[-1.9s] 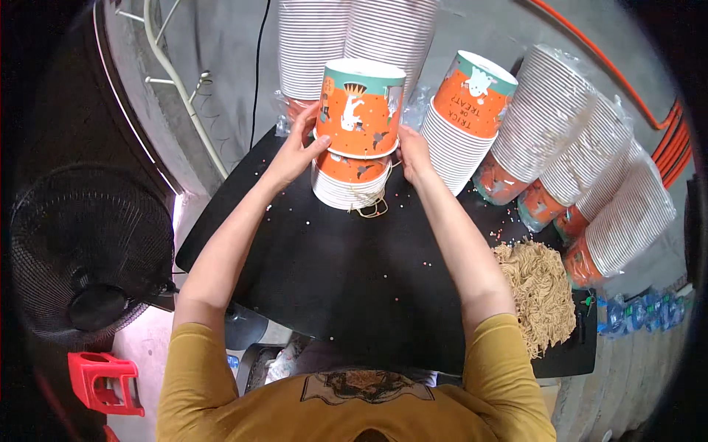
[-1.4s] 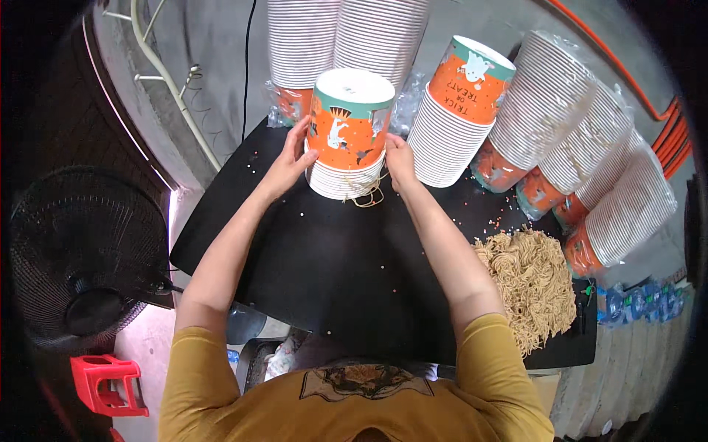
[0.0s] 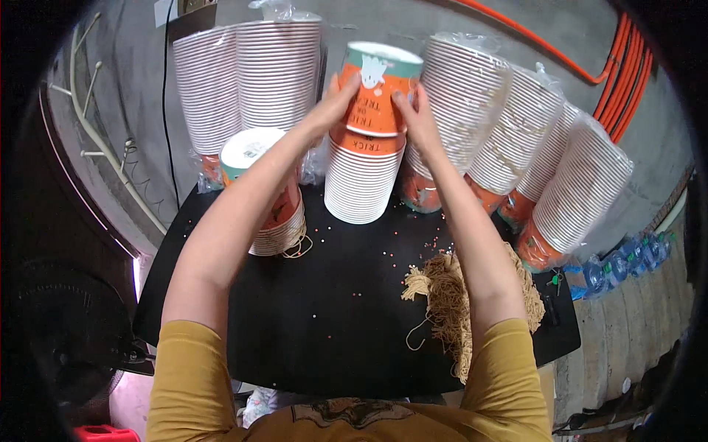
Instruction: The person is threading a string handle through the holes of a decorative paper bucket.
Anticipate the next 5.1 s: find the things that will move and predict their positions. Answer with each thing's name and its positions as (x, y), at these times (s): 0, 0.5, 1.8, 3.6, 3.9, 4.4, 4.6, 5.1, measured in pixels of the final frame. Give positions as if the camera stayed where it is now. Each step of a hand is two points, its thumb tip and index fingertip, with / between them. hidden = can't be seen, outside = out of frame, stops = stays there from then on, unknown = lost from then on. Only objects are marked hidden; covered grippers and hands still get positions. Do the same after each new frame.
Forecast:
orange Halloween paper bucket: (377, 90) (341, 181) (357, 280) (347, 279) (347, 279) (357, 283) stops
tan twine string: (414, 336) (414, 336) (432, 324) (429, 358) (434, 357) (386, 320) (387, 342) (379, 350)
left hand: (357, 71)/(354, 74) (260, 125)/(281, 109) (328, 306)/(336, 303) (363, 362)/(371, 357) (360, 352)/(364, 346) (363, 316)/(369, 297) (364, 330)/(367, 327) (371, 336)/(365, 361)
right hand: (394, 92)/(404, 78) (432, 204)/(444, 169) (449, 303)/(442, 298) (382, 359)/(384, 336) (380, 345)/(374, 333) (389, 321)/(381, 313) (396, 329)/(384, 309) (376, 346)/(371, 322)

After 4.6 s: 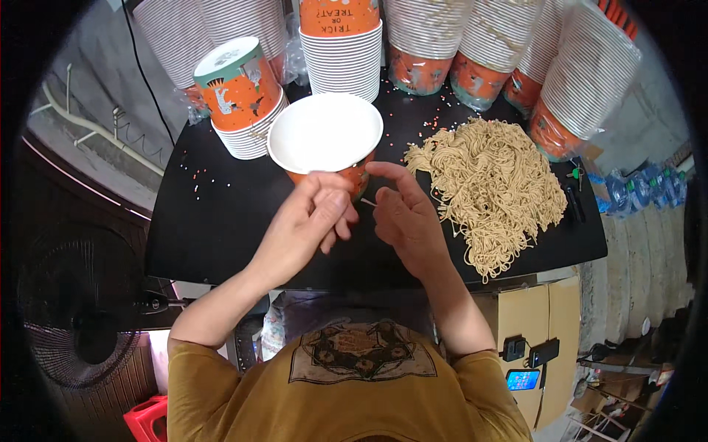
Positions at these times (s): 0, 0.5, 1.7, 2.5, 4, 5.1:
tan twine string: (368, 202) (363, 215) (426, 232) (427, 231) (372, 159) (378, 145)
left hand: (340, 190)/(348, 192) (356, 204)/(354, 237) (332, 153)/(341, 147) (351, 157)/(347, 160) (371, 149)/(373, 154) (371, 150)/(377, 147)
right hand: (381, 191)/(368, 172) (362, 214)/(357, 191) (363, 179)/(374, 179) (358, 170)/(369, 171) (364, 116)/(375, 119) (360, 171)/(370, 170)

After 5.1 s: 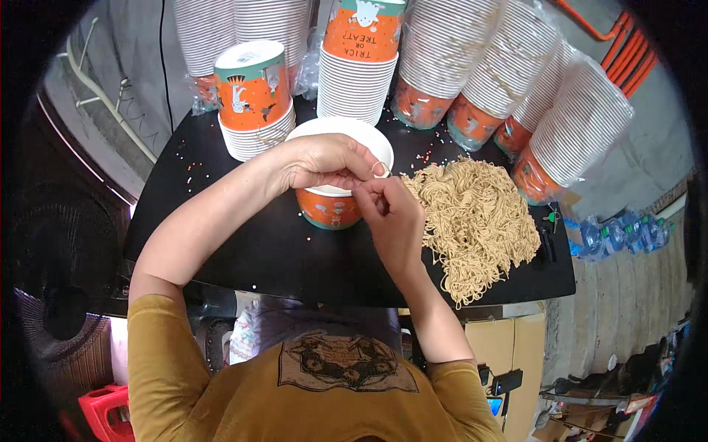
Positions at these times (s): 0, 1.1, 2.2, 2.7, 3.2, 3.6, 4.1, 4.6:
tan twine string: (379, 171) (374, 176) (369, 177) (376, 177) (374, 177) (367, 182) stops
left hand: (372, 175)/(378, 173) (371, 174)/(374, 157) (360, 163)/(361, 150) (373, 176)/(371, 170) (371, 175)/(373, 159) (366, 175)/(367, 156) (360, 171)/(358, 155) (355, 174)/(352, 164)
right hand: (360, 192)/(369, 192) (376, 183)/(377, 183) (379, 184)/(380, 186) (375, 185)/(379, 186) (374, 186)/(379, 186) (371, 185)/(375, 184) (367, 184)/(369, 179) (372, 177)/(366, 180)

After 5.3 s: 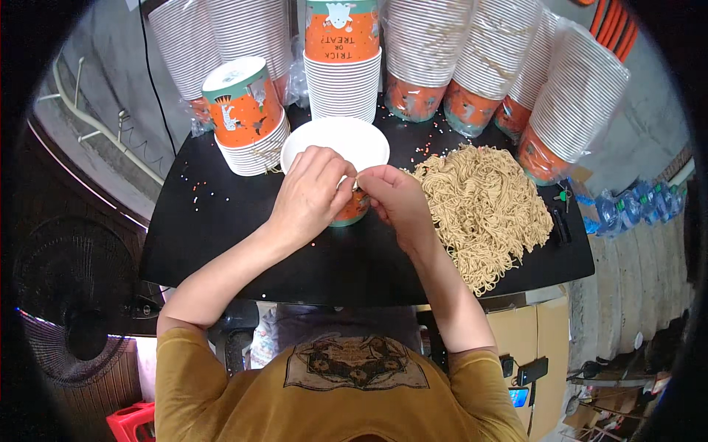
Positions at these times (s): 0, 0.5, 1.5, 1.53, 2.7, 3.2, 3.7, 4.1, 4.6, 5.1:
left hand: (347, 183)/(346, 173) (350, 182)/(346, 174) (346, 179)/(346, 174) (348, 179)/(347, 174) (350, 170)/(347, 170) (351, 171)/(349, 170) (353, 172)/(349, 171) (351, 169)/(349, 169) (354, 168)/(353, 170) (351, 173)/(347, 174)

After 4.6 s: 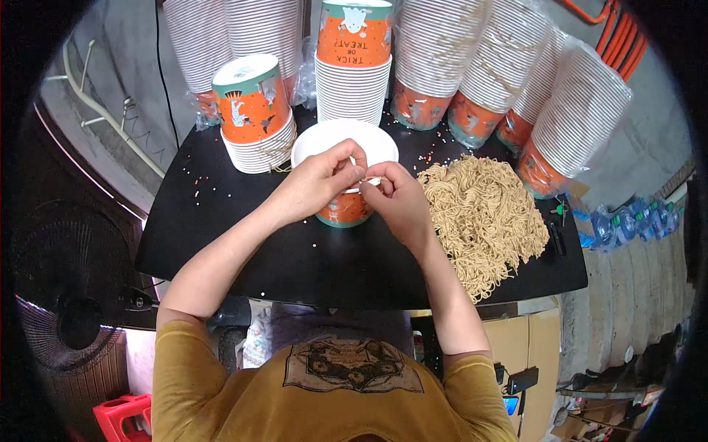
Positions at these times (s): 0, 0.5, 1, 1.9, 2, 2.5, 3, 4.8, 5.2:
orange Halloween paper bucket: (345, 171) (345, 171) (345, 171) (345, 171) (345, 171) (345, 171) (345, 171) (345, 171) (326, 185)
tan twine string: (363, 177) (366, 176) (374, 171) (385, 175) (386, 173) (380, 171) (374, 176) (387, 178) (367, 188)
left hand: (361, 172)/(359, 173) (358, 177)/(353, 177) (360, 177)/(354, 182) (361, 176)/(353, 178) (359, 176)/(351, 178) (358, 175)/(351, 177) (359, 175)/(352, 176) (378, 186)/(382, 180) (341, 204)/(347, 188)
right hand: (363, 186)/(366, 180) (363, 178)/(364, 176) (366, 174)/(365, 172) (368, 174)/(369, 172) (370, 172)/(370, 172) (376, 172)/(376, 166) (383, 173)/(384, 170) (390, 163)/(390, 156) (388, 162)/(385, 156)

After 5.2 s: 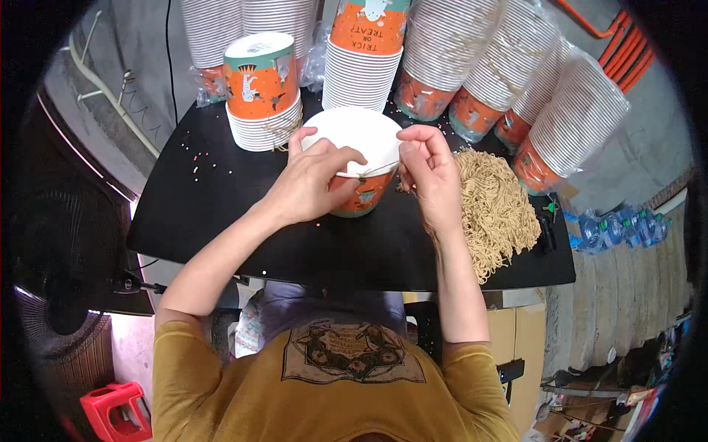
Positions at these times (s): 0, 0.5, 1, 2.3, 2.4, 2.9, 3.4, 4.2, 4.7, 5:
orange Halloween paper bucket: (353, 158) (342, 183) (338, 181) (332, 154) stops
tan twine string: (382, 168) (348, 182) (341, 171) (387, 152) (385, 155) (382, 159) (379, 149) (382, 163) (366, 170) (376, 166)
left hand: (352, 183)/(359, 168) (326, 195)/(329, 193) (299, 189)/(289, 190) (303, 180)/(306, 168) (320, 179)/(322, 164) (329, 174)/(329, 167) (331, 178)/(340, 169) (381, 224)/(378, 196) (350, 231)/(354, 219) (352, 226)/(350, 218)
right hand: (404, 144)/(401, 138) (362, 147)/(363, 142) (359, 149)/(357, 145) (416, 184)/(413, 173) (404, 189)/(404, 180) (383, 200)/(381, 194) (352, 170)/(353, 176) (407, 194)/(396, 186) (401, 206)/(406, 190) (363, 217)/(360, 203)

